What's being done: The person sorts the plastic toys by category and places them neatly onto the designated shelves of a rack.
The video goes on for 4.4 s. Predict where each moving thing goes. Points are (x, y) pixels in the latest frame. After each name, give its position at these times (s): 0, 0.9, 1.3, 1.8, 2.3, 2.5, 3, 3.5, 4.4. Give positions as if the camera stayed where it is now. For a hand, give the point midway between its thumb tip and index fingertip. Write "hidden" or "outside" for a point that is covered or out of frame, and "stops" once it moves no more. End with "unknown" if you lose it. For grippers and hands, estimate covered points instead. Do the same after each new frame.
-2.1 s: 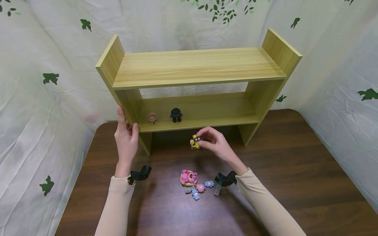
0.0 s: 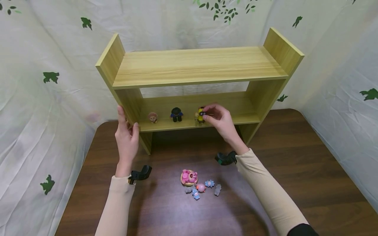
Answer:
right hand: (198, 114) (199, 110) (199, 111) (198, 111) (198, 112) (199, 111) (205, 110) (209, 119) (203, 148)

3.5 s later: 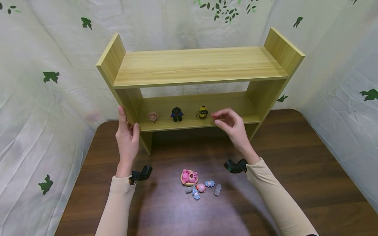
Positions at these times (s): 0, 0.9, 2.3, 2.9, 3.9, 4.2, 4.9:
small light blue figurine: (210, 184) (210, 184) (210, 184) (209, 184) (209, 175) (210, 171) (214, 161)
right hand: (209, 119) (203, 148) (202, 178) (202, 183) (202, 172) (203, 169) (206, 161)

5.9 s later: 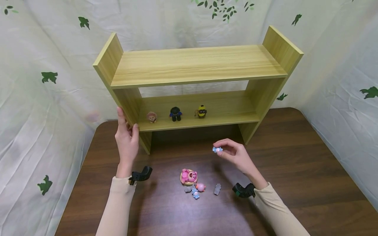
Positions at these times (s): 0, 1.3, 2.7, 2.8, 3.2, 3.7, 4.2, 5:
small light blue figurine: (217, 150) (222, 127) (222, 113) stops
right hand: (210, 150) (216, 124) (216, 110) (216, 109) (214, 109) (214, 110) (215, 109) (226, 115)

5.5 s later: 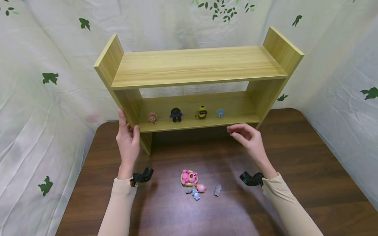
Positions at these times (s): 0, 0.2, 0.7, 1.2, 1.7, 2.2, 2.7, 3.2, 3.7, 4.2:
small gray figurine: (218, 190) (218, 190) (218, 190) (218, 190) (218, 190) (218, 190) (217, 189) (216, 183) (218, 173) (221, 168)
right hand: (225, 131) (222, 139) (215, 156) (211, 173) (209, 185) (209, 190) (209, 190) (208, 183) (211, 171) (212, 168)

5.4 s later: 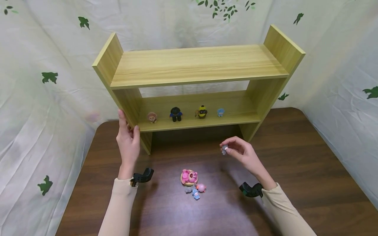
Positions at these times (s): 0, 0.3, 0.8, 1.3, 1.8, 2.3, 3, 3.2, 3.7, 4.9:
small gray figurine: (224, 149) (225, 143) (228, 133) (235, 120) (239, 114) (240, 110) stops
right hand: (219, 148) (220, 141) (223, 131) (230, 118) (234, 112) (234, 108) (232, 108) (233, 108) (235, 107) (232, 121)

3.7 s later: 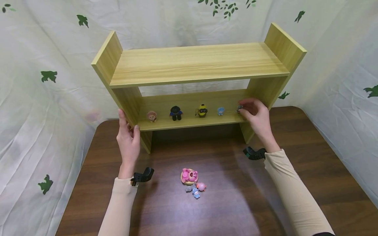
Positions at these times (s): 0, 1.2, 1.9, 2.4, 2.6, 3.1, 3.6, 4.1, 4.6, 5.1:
right hand: (235, 106) (232, 120) (215, 141) (207, 156) (204, 162) (198, 176) (196, 180) (193, 185) (193, 185) (194, 180)

